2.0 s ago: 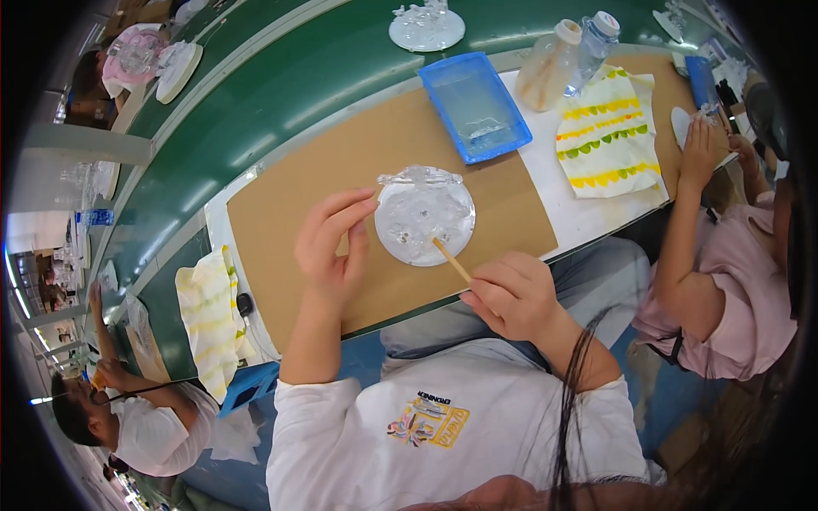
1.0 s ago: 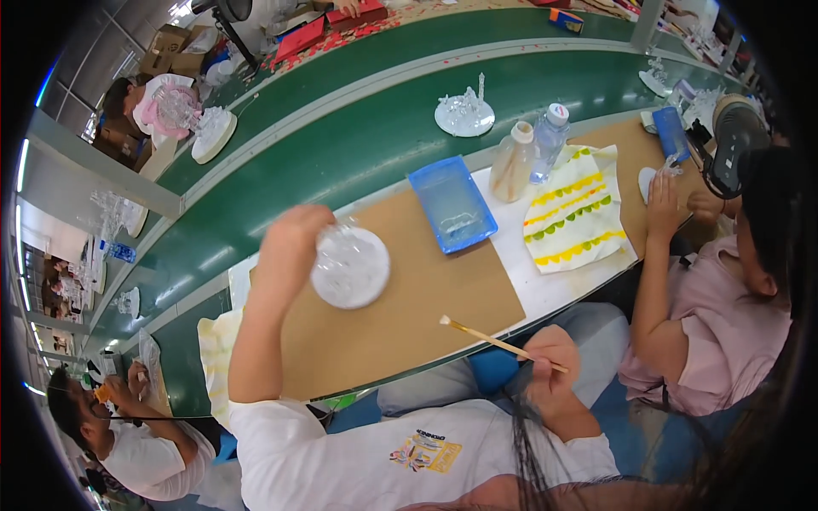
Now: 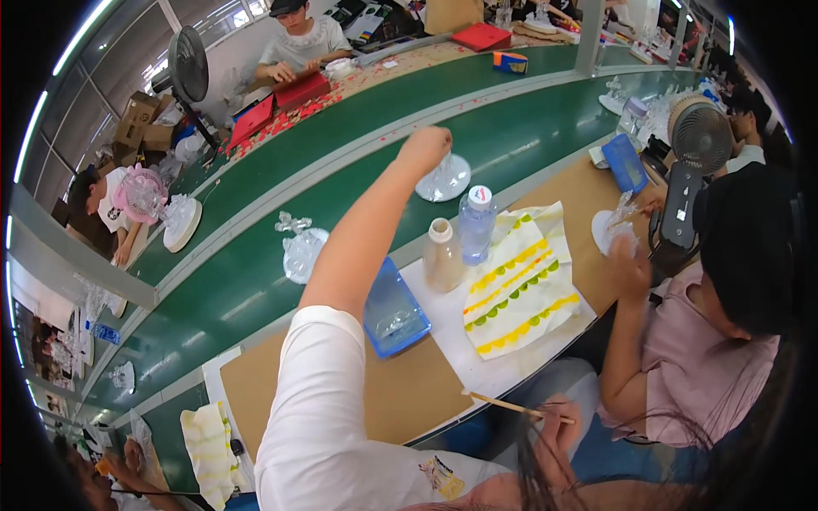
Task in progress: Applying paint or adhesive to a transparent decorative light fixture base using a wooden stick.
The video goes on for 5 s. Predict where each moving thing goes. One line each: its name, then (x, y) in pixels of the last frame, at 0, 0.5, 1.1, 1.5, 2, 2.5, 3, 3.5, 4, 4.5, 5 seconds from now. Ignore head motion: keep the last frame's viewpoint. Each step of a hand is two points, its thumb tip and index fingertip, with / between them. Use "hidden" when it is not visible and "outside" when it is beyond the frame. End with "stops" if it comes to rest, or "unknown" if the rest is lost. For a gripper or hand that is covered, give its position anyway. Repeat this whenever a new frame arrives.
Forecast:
wooden-handled brush: (514, 408) (479, 359) (407, 321) (423, 319) (459, 405) (428, 432) (417, 418) (414, 425) (389, 432) (375, 430) (358, 426)
clear cross ornament on round white base: (442, 176) (309, 269) (355, 417) (352, 393) (364, 396) (377, 404) (377, 404) (376, 405) (374, 405) (358, 414) (350, 419)
left hand: (448, 145)/(448, 141) (238, 265)/(249, 249) (323, 425)/(330, 422) (322, 415)/(326, 402) (324, 399)/(323, 383) (344, 407)/(342, 389) (343, 406)/(342, 390) (342, 406)/(341, 391) (343, 406)/(342, 390) (344, 399)/(351, 384) (345, 397)/(353, 384)
right hand: (553, 412)/(544, 414) (505, 361)/(504, 364) (416, 304)/(429, 307) (440, 302)/(447, 306) (501, 413)/(504, 409) (442, 442)/(444, 438) (428, 426)/(431, 425) (423, 431)/(426, 429) (391, 442)/(396, 437) (385, 434)/(380, 429) (361, 440)/(364, 436)

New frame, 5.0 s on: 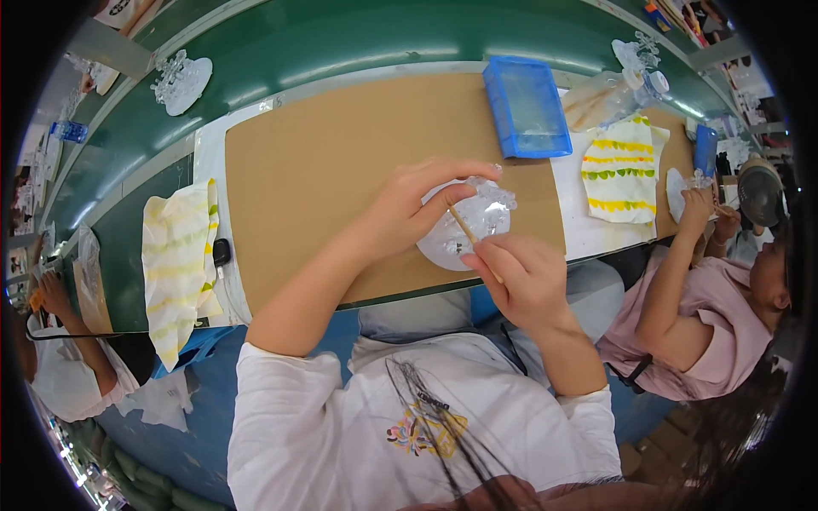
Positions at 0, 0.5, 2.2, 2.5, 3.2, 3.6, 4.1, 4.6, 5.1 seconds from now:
wooden-handled brush: (472, 238) (493, 254) (498, 214) (489, 215) (501, 220) (597, 184) (569, 155) (558, 286) (522, 278)
clear cross ornament on round white base: (464, 224) (463, 225) hidden hidden (470, 222) (475, 218) (482, 210) (486, 206) (490, 208)
right hand: (464, 261)/(480, 255) (501, 266)/(510, 266) (504, 224)/(506, 214) (490, 226)/(491, 217) (506, 229)/(511, 216) (619, 195)/(610, 190) (584, 166)/(580, 160) (572, 296)/(574, 287) (523, 293)/(533, 283)

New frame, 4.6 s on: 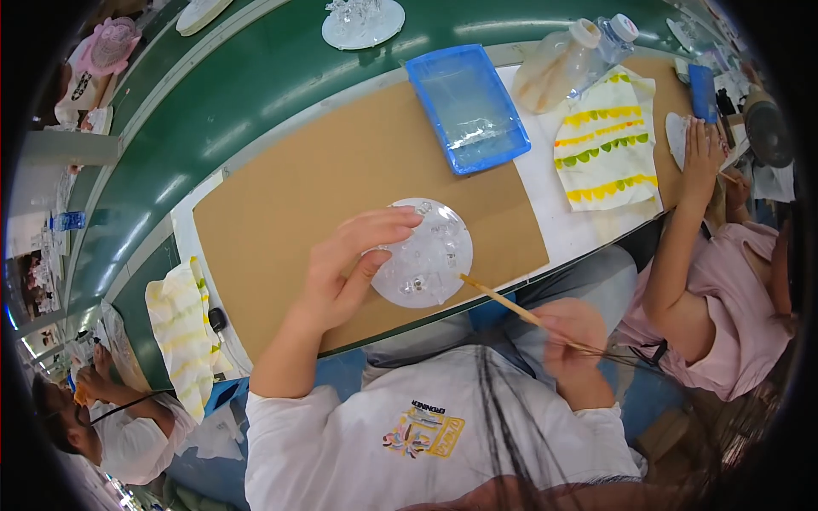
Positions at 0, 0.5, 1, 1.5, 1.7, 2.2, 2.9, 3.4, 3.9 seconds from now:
wooden-handled brush: (528, 316) (488, 308) (505, 320) (507, 319) (474, 339) (470, 339) (573, 191) (539, 159) (523, 278)
clear cross ornament on round white base: (421, 253) (425, 254) (425, 256) (425, 259) (424, 258) (423, 259) (429, 249) (420, 235) (425, 235)
left hand: (388, 251)/(408, 232) (391, 252)/(408, 231) (386, 248)/(405, 228) (384, 246)/(404, 225) (384, 246)/(404, 225) (388, 241)/(406, 221) (387, 273)/(380, 243) (403, 290)/(393, 259) (406, 291)/(392, 256)
right hand: (547, 324)/(547, 315) (493, 322)/(499, 315) (505, 336)/(518, 332) (507, 333)/(520, 329) (475, 357)/(489, 350) (468, 357)/(483, 353) (596, 195)/(590, 193) (564, 159)/(561, 161) (533, 280)/(535, 283)

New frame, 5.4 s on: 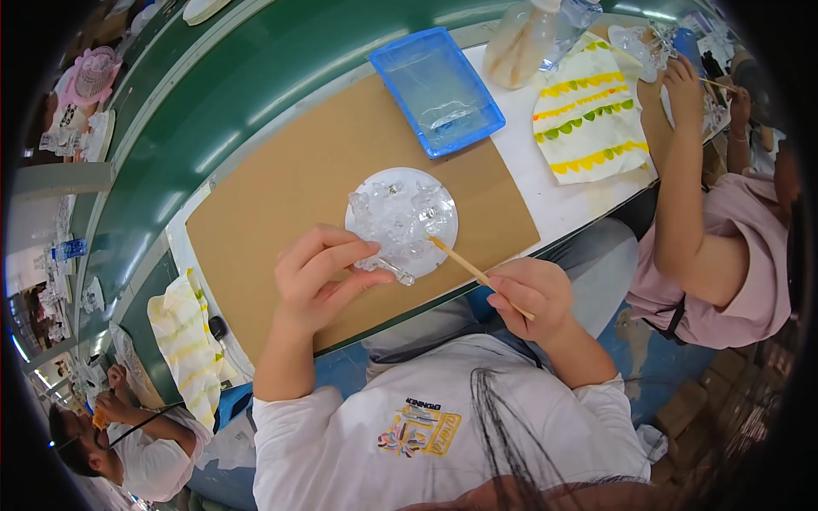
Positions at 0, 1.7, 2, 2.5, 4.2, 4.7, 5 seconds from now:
wooden-handled brush: (481, 276) (454, 311) (463, 305) (464, 304) (499, 244) (493, 256) (506, 238)
clear cross ornament on round white base: (401, 224) (396, 230) (388, 234) (389, 235) (377, 233) stops
left hand: (392, 277)/(373, 245) (382, 268)/(374, 241) (391, 276)/(381, 255) (397, 279)/(385, 261) (326, 249)/(336, 235) (328, 248)/(339, 236) unknown
right hand: (491, 291)/(492, 283) (451, 327)/(457, 323) (478, 328)/(478, 323) (481, 327)/(473, 324) (523, 251)/(520, 249) (519, 259)/(517, 256) (532, 242)/(529, 237)

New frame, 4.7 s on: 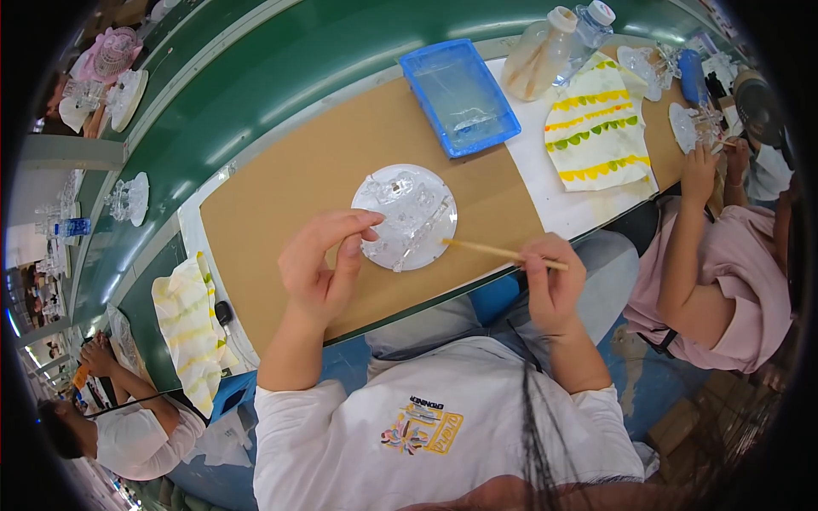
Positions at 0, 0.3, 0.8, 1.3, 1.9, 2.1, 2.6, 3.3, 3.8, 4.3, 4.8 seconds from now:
wooden-handled brush: (505, 253) (517, 237) (474, 276) (448, 288) (458, 300) (482, 288) (487, 285) (514, 136) (509, 234) (488, 227) (489, 247)
clear cross ornament on round white base: (404, 217) (403, 218) (402, 220) (398, 222) (402, 223) (401, 226) (403, 227) (385, 228) (378, 224) (380, 220) (383, 218)
right hand: (529, 256)/(527, 254) (541, 241)/(538, 237) (487, 289)/(487, 286) (463, 305)/(466, 304) (469, 313)/(472, 308) (492, 302)/(493, 298) (497, 293)/(497, 295) (535, 127)/(534, 133) (536, 229)/(532, 229) (504, 225)/(503, 225) (509, 248)/(508, 248)

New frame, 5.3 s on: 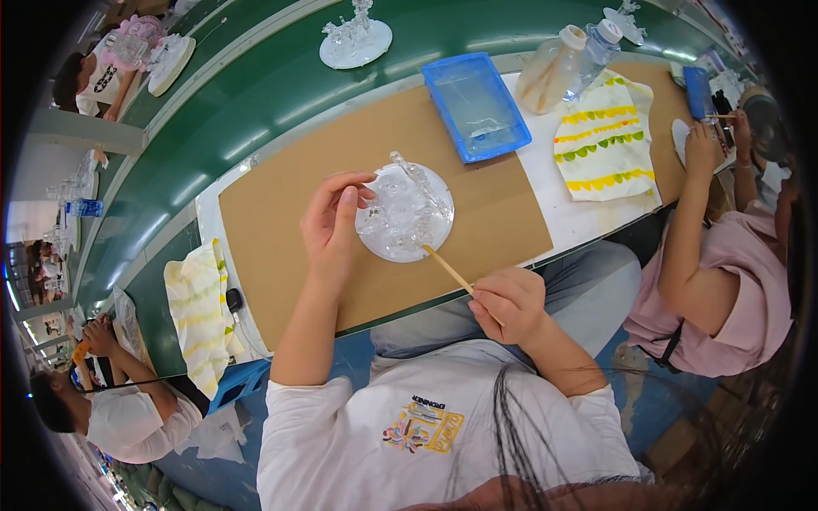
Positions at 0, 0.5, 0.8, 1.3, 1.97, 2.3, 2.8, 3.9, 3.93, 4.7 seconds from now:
wooden-handled brush: (460, 280) (485, 270) (493, 263) (467, 282) (447, 288) (449, 280) (556, 254) (491, 279) (483, 283) (520, 273)
clear cross ornament on round white base: (403, 213) (403, 213) (402, 212) (403, 211) (399, 214) (400, 216) (409, 220) (423, 222) stops
right hand: (465, 299)/(474, 294) (492, 289)/(501, 285) (506, 276)/(508, 274) (478, 297)/(484, 292) (461, 300)/(465, 300) (467, 288)/(469, 288) (593, 268)/(587, 267) (508, 284)/(508, 284) (504, 287)/(504, 287) (529, 289)/(530, 290)

